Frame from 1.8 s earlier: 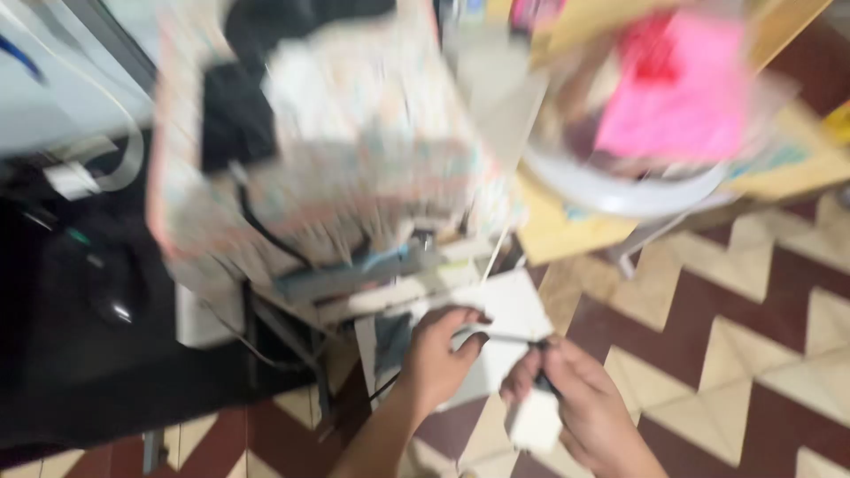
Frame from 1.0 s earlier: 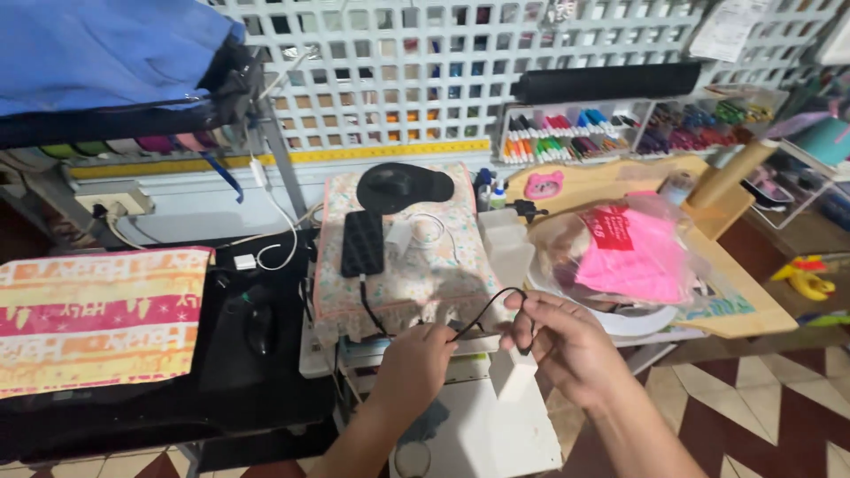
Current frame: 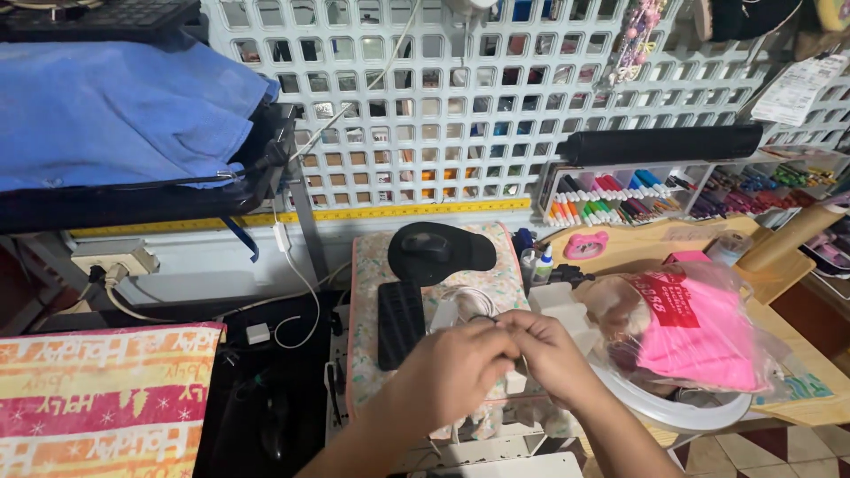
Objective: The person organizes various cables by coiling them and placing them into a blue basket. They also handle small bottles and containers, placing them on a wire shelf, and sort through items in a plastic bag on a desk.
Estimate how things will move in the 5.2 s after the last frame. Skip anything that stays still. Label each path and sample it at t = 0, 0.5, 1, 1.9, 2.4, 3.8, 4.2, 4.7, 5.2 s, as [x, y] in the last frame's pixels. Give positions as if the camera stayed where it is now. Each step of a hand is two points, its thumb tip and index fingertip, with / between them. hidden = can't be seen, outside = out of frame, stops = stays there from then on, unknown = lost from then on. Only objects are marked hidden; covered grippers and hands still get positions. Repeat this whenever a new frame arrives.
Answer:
white charger with black cable: [513, 372] [553, 357] [545, 370] [504, 405] [505, 395] [483, 324] stops
left hand: [507, 367]/[511, 356] [437, 365]/[450, 358] [422, 389]/[427, 388] [473, 361]/[481, 336] [485, 352]/[484, 337] [480, 346]/[473, 308] [470, 376]/[468, 331] [481, 367]/[465, 321] [484, 368]/[463, 321]
right hand: [504, 333]/[491, 335] [575, 297]/[564, 304] [560, 313]/[544, 317] [522, 344]/[504, 348] [521, 336]/[507, 343] [484, 280]/[486, 292] [489, 294]/[488, 287] [481, 299]/[506, 295] [512, 308]/[530, 304]

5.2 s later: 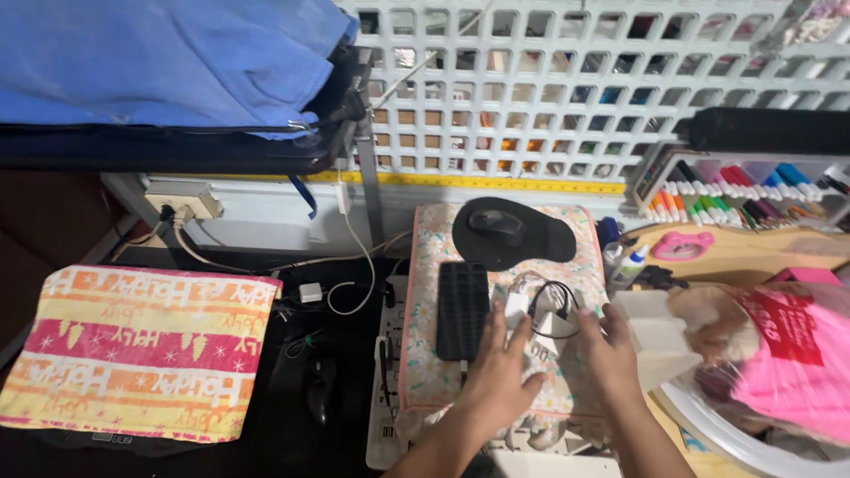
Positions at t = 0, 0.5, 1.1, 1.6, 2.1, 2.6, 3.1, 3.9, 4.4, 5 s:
white charger with black cable: [550, 325] [545, 324] [575, 364] outside hidden hidden hidden hidden hidden hidden
white charger with white cable: [522, 300] [527, 293] [577, 321] outside hidden hidden hidden hidden hidden hidden
left hand: [545, 375]/[526, 317] [547, 316]/[511, 277] [574, 325]/[564, 318] outside outside unknown
right hand: [586, 310]/[605, 307] [562, 298]/[582, 307] [583, 320]/[570, 319] outside unknown

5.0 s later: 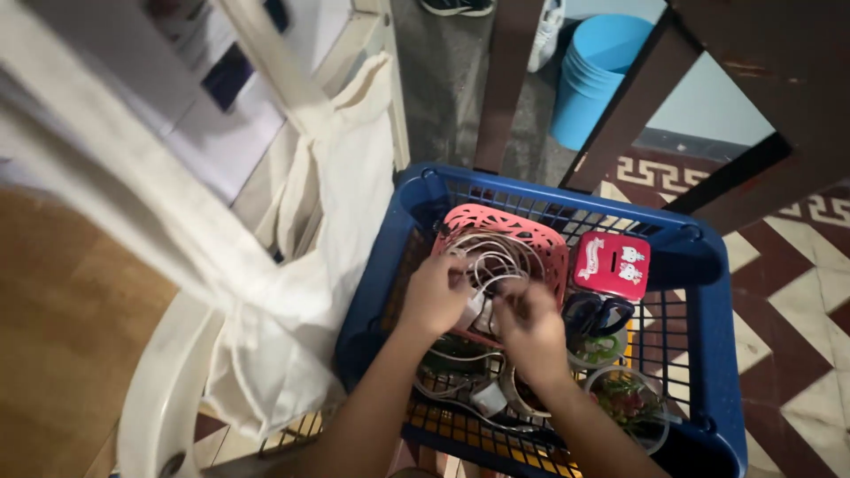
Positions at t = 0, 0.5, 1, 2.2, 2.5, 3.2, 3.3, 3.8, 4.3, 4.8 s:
white charger with black cable: [489, 308] [496, 328] stops
white charger with white cable: [474, 289] [474, 318] stops
white USB cable: [452, 372] [447, 389] [485, 327] [519, 283] [472, 286] [553, 410] [529, 391] [505, 384] [589, 397] [493, 304]
left hand: [469, 276]/[467, 266] [427, 372]/[446, 354] [422, 331]/[423, 329] [391, 284]/[417, 291] [389, 251]/[407, 260] [488, 252]/[516, 270] [457, 241]/[497, 240] [490, 233]/[507, 182] [530, 284]/[562, 287] [512, 216]/[527, 197]
right hand: [497, 302]/[501, 289] [463, 372]/[474, 378] [571, 278]/[546, 290] [655, 169]/[651, 165] [625, 275]/[592, 268] [569, 240]/[577, 232] [576, 242]/[583, 241] [562, 322]/[539, 337] [642, 270]/[630, 253] [559, 342]/[535, 317]

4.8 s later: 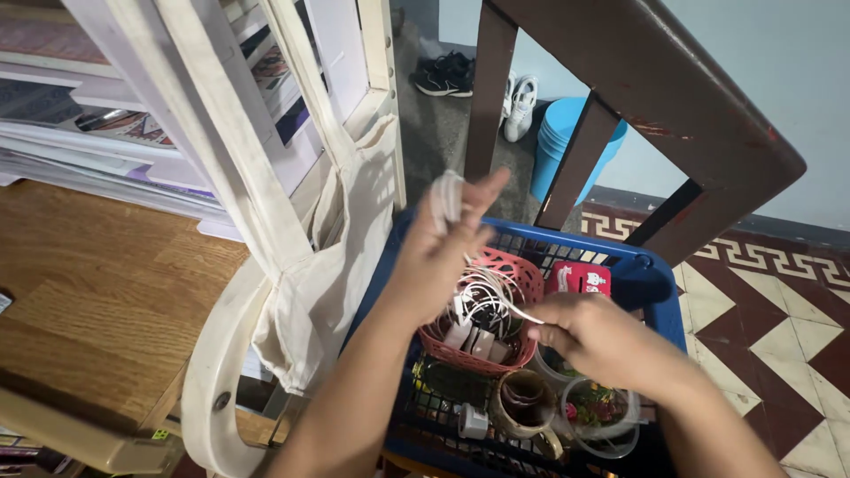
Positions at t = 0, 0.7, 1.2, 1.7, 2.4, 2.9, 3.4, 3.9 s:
white USB cable: [458, 232] [502, 245] [524, 305] [524, 316] [535, 306] [519, 324] [541, 298] [517, 311]
left hand: [482, 217]/[492, 204] [534, 235]/[538, 205] [532, 267]/[548, 300] [512, 262]/[523, 301] [534, 335]/[528, 305] [514, 310]/[511, 295] [497, 299]/[508, 294] [504, 330]/[501, 318]
right hand: [532, 341]/[511, 321] [538, 343]/[515, 341] [535, 298]/[541, 275] [532, 280]/[519, 271] [551, 266]/[542, 264] [526, 292]/[517, 287] [564, 258]/[551, 254] [540, 273]/[533, 269]

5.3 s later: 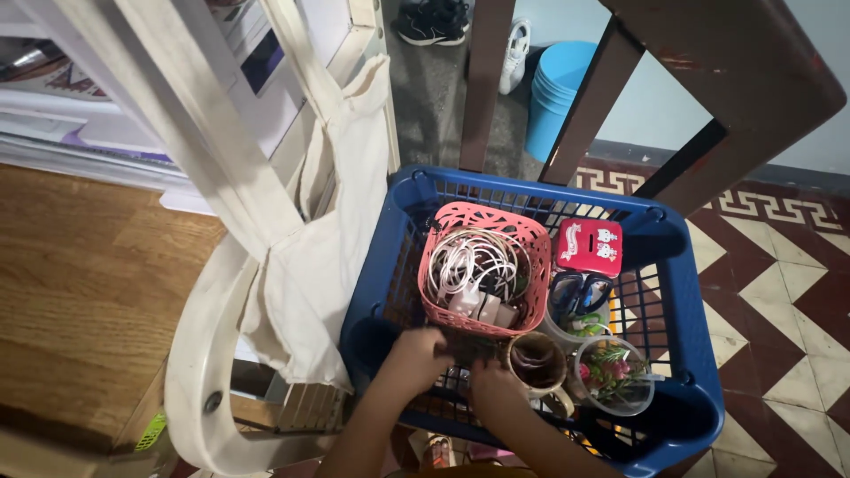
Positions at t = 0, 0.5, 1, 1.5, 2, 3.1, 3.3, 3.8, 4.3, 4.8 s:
small white jar: hidden [485, 366] [529, 332] [601, 329] [763, 403] outside outside outside hidden hidden
green bottle with yellow cap: [465, 349] [453, 350] [465, 356] [506, 356] [509, 343] hidden outside hidden hidden hidden
left hand: [448, 361]/[444, 356] [430, 344]/[439, 332] [429, 356]/[436, 351] [523, 381]/[504, 340] [501, 367]/[492, 325] outside outside outside outside outside
right hand: [470, 393]/[481, 371] [494, 345]/[480, 349] [541, 330]/[516, 320] [573, 341]/[586, 311] [695, 397]/[733, 373] outside outside outside unknown

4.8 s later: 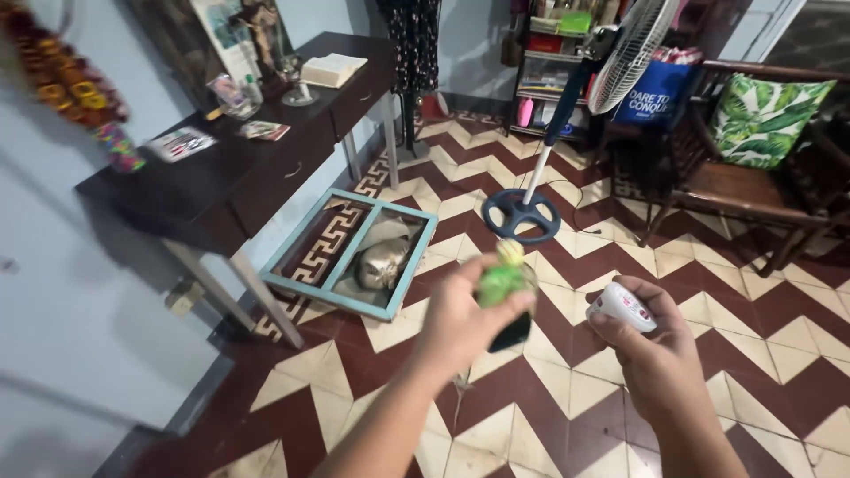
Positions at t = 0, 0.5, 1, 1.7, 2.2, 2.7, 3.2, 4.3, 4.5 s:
small white jar: [622, 309] [566, 118] [535, 46] outside outside outside outside outside outside
green bottle with yellow cap: [506, 299] [478, 99] [478, 36] outside outside outside outside outside outside
left hand: [531, 299]/[517, 274] [490, 92]/[483, 87] [486, 30]/[479, 26] outside outside outside outside outside outside
right hand: [598, 318]/[617, 286] [551, 124]/[566, 109] [524, 50]/[534, 40] outside outside outside outside outside outside

